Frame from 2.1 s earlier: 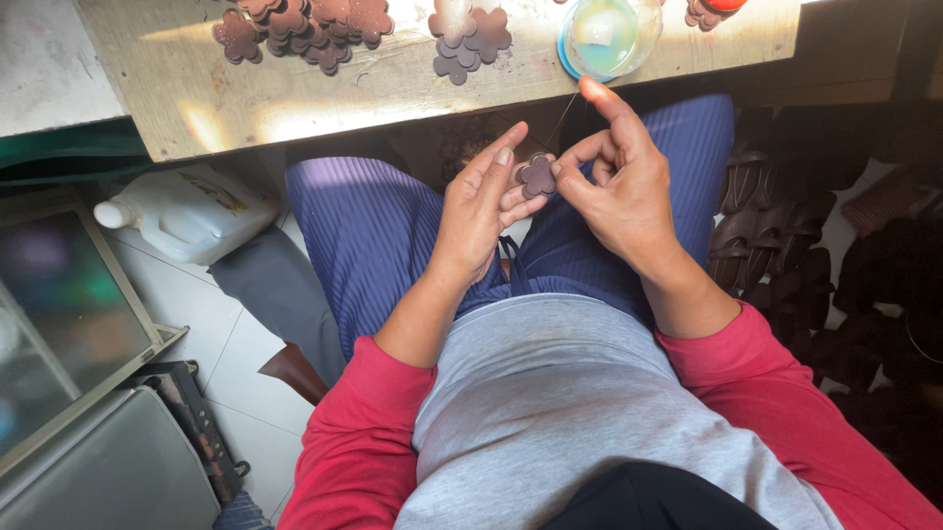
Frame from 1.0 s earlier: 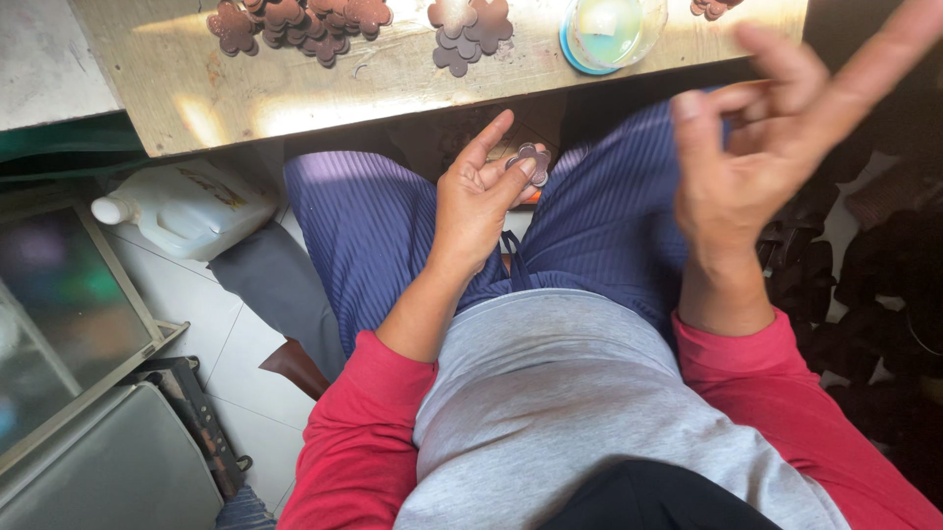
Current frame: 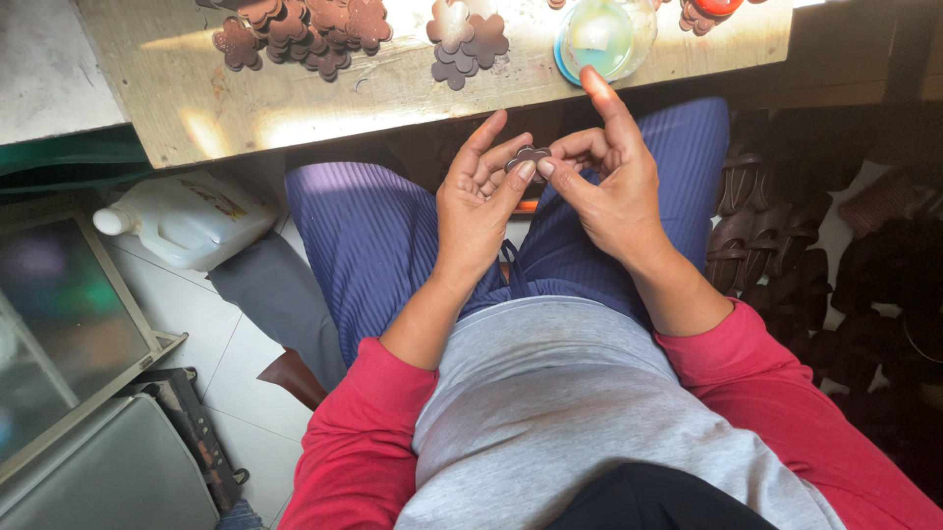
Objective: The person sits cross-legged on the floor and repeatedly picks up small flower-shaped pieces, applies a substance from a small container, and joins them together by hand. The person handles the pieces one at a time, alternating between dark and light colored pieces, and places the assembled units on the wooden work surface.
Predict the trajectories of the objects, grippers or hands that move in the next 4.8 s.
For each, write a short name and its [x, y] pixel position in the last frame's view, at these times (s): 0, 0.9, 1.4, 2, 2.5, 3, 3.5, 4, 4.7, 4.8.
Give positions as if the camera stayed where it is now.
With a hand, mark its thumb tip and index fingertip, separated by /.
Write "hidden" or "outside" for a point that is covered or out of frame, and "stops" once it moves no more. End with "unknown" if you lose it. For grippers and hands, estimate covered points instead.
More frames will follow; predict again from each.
layered brown leather flower: [529, 158] [362, 23] hidden hidden [362, 19] stops
small brown flower with white back: hidden hidden hidden outside [597, 6] [528, 133] stops
left hand: [527, 168]/[500, 113] [370, 22]/outside [444, 28]/outside [451, 39]/[457, 3] [478, 40]/[463, 1] [514, 126]/[504, 86] [503, 128]/[486, 79] [508, 129]/[487, 79] [508, 125]/[484, 81] [505, 127]/[480, 82]
right hand: [543, 164]/[595, 71] [557, 152]/[606, 71] outside outside [638, 4]/outside [551, 156]/[564, 89] [550, 166]/[528, 136] [546, 161]/[533, 123] [613, 71]/[629, 34] [591, 80]/[618, 36]

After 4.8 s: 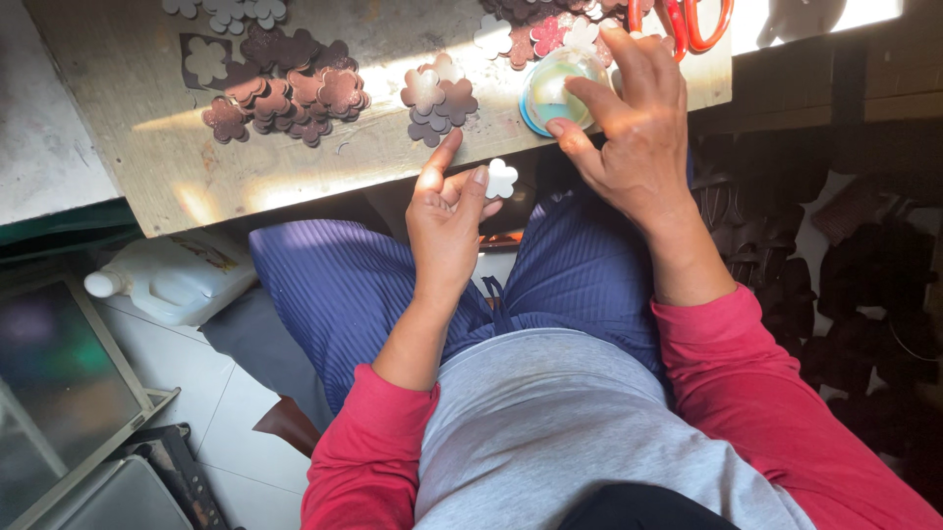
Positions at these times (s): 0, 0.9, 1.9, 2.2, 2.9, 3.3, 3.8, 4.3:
small brown flower with white back: [500, 180] [500, 176] [508, 184] [505, 185] [490, 184] [523, 206] [527, 182] [532, 182]
left hand: [481, 174]/[455, 134] [479, 176]/[446, 132] [487, 183]/[455, 137] [485, 180]/[453, 137] [473, 179]/[445, 133] [511, 197]/[498, 150] [418, 90]/[393, 70] [443, 112]/[431, 106]
right hand: [557, 128]/[578, 89] [551, 201]/[578, 174] [538, 215]/[517, 193] [642, 219]/[621, 185] [616, 187]/[707, 90] [538, 198]/[588, 111] [550, 187]/[613, 96] [556, 187]/[602, 98]

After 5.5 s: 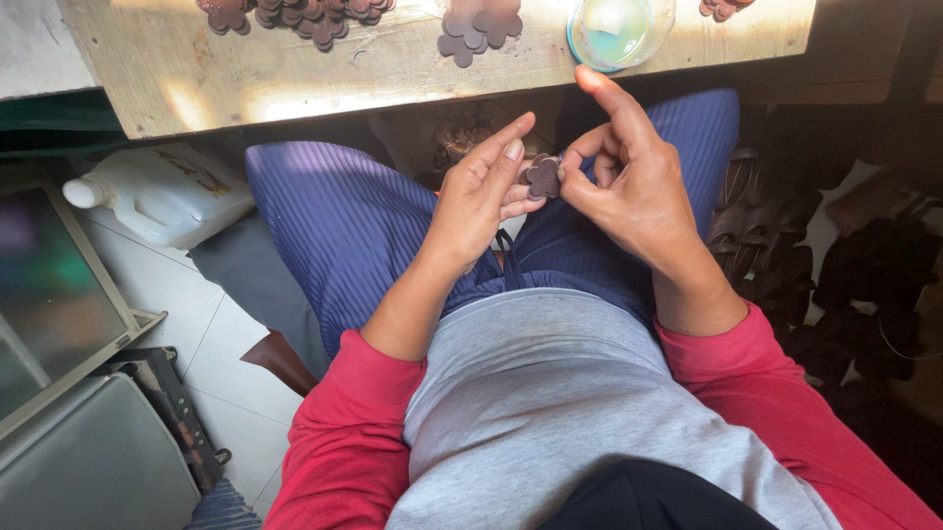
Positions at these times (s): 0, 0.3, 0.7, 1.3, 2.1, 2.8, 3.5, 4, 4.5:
small brown flower with white back: [542, 178] [540, 180] [539, 180] [539, 169] [533, 154] [396, 43] outside stops
larger brown leather flower: [541, 174] [539, 177] [538, 177] [539, 169] [533, 154] [396, 43] outside stops
left hand: [514, 148]/[529, 119] [514, 149]/[529, 120] [516, 150]/[526, 120] [534, 169]/[514, 110] [527, 157]/[484, 91] [395, 57]/outside [466, 24]/outside [461, 41]/[481, 6] [549, 97]/[553, 65]
right hand: [564, 171]/[589, 68] [563, 173]/[585, 71] [561, 173]/[585, 68] [564, 167]/[594, 63] [557, 157]/[591, 65] [558, 146]/[585, 67] outside outside [666, 23]/outside

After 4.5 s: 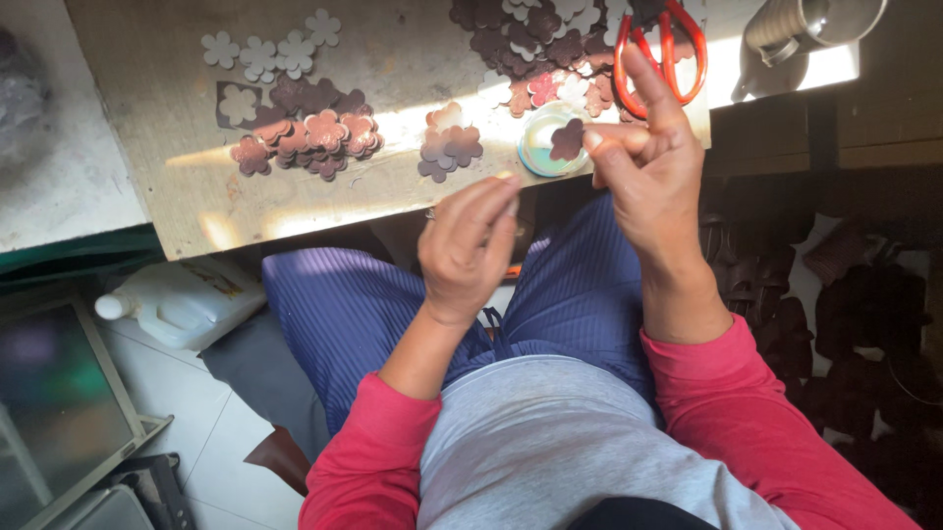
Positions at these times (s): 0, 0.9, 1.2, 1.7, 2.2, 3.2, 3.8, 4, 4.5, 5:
small brown flower with white back: [567, 140] [497, 223] stops
left hand: [509, 200]/[507, 179] [495, 231]/[485, 198] [491, 235]/[483, 203] [483, 231]/[478, 203] [479, 230]/[477, 203] [482, 231]/[471, 189] [478, 230]/[455, 185] [483, 233]/[459, 187] [480, 231]/[459, 188] [472, 227]/[453, 188]
right hand: [592, 140]/[634, 58] [521, 248]/[539, 184] [550, 229]/[521, 208] [530, 181]/[554, 140] [529, 178]/[558, 153] [527, 246]/[509, 228] [518, 257]/[499, 232] [523, 248]/[506, 223] [524, 247]/[507, 224] [535, 254]/[557, 183]

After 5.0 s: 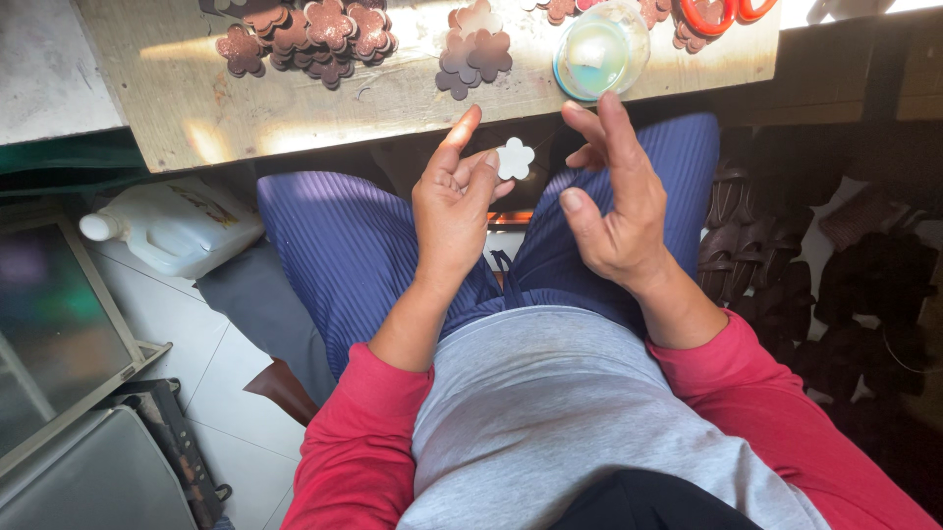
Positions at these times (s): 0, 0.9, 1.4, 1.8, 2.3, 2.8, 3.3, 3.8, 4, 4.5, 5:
small brown flower with white back: [514, 159] [536, 185] [543, 153] [549, 148] [548, 150] [545, 175] [542, 194] [533, 209] [534, 209] [533, 208] [534, 198]
larger brown leather flower: [489, 53] [489, 53] [489, 53] [493, 51] [481, 46] [518, 171] [526, 193] [531, 208] [532, 208] [533, 206] [534, 198]
left hand: [492, 157]/[472, 110] [523, 176]/[511, 123] [481, 63]/[465, 40] [498, 60]/[490, 46] [486, 43]/[482, 24] [497, 149]/[525, 139] [501, 160]/[525, 145] [507, 167]/[525, 150] [509, 169]/[524, 149] [524, 184]/[523, 148] [528, 195]/[511, 137]
right hand: [565, 188]/[600, 104] [556, 173]/[597, 87] [565, 160]/[627, 79] [574, 153]/[634, 75] [573, 155]/[626, 76] [570, 173]/[601, 88] [561, 190]/[585, 101] [554, 201]/[566, 110] [554, 201]/[566, 110] [553, 202]/[564, 110] [564, 181]/[589, 95]

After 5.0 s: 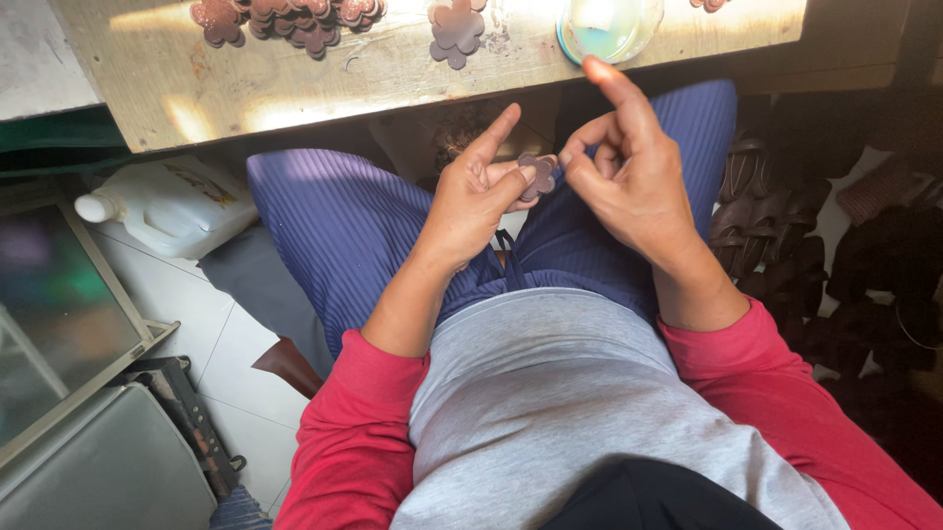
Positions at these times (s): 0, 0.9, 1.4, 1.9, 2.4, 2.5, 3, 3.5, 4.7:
small brown flower with white back: [536, 175] [531, 154] [533, 150] [535, 150] [532, 150] [532, 151] [529, 151] [371, 47] hidden
larger brown leather flower: [536, 175] [531, 154] [533, 150] [535, 150] [532, 150] [532, 151] [529, 151] [370, 47] hidden
left hand: [529, 172]/[512, 110] [522, 156]/[476, 87] [523, 159]/[476, 87] [525, 160]/[472, 88] [524, 160]/[471, 88] [523, 159]/[478, 92] [525, 156]/[502, 103] [370, 51]/[323, 2] [423, 2]/outside
right hand: [567, 157]/[595, 62] [558, 148]/[576, 73] [548, 152]/[574, 74] [550, 152]/[576, 75] [549, 152]/[574, 74] [550, 153]/[575, 73] [546, 161]/[584, 69] [574, 134]/[622, 42] outside

